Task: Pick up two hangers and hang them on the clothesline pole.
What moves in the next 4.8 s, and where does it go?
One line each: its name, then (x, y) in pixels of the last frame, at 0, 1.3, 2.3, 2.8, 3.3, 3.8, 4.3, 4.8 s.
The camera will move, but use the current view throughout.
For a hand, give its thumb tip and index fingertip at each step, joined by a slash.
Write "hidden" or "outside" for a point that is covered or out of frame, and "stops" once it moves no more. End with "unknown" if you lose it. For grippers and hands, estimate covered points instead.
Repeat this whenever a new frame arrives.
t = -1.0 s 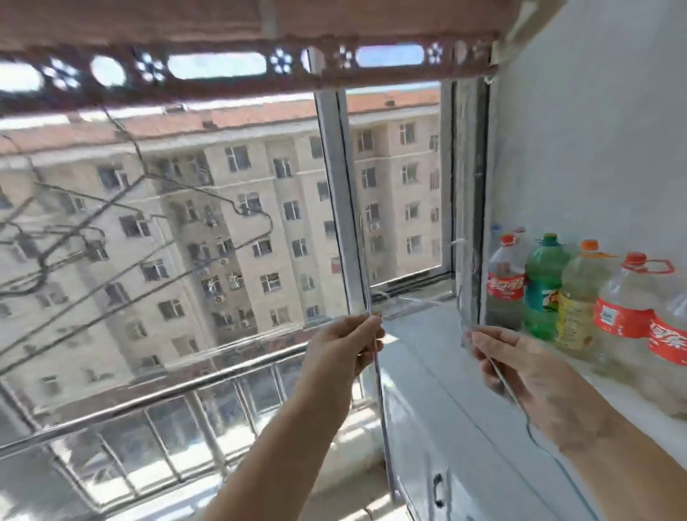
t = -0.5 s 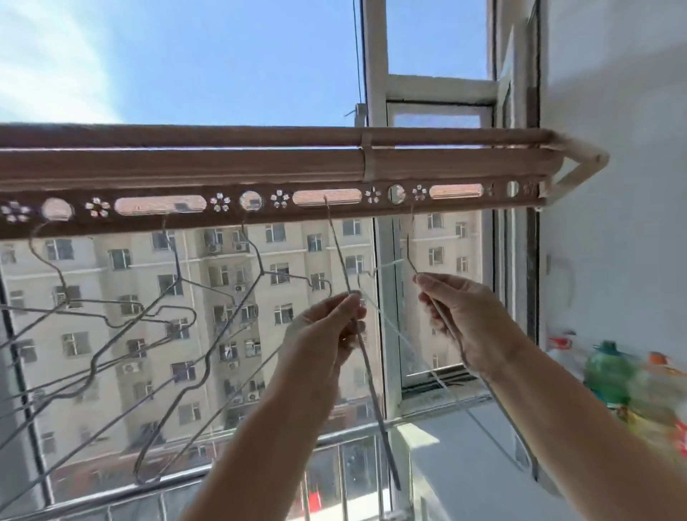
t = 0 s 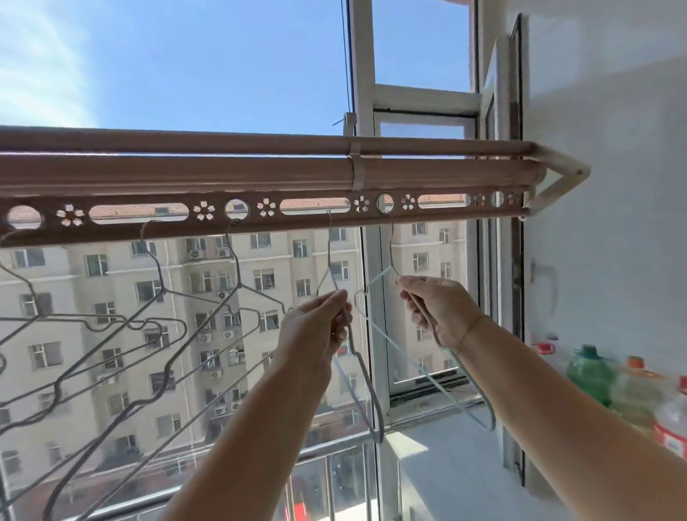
gray wire hanger: (349, 349) hidden hidden hidden hidden (324, 311) stops
gray wire hanger: (419, 333) hidden hidden hidden hidden (377, 314) stops
gray wire hanger: hidden hidden hidden hidden outside (642, 417) (503, 302) (476, 302)
gray wire hanger: hidden hidden hidden hidden outside outside (548, 292) (518, 279)
left hand: (348, 297)/(354, 298) outside unknown
right hand: (398, 282)/(398, 286) outside unknown

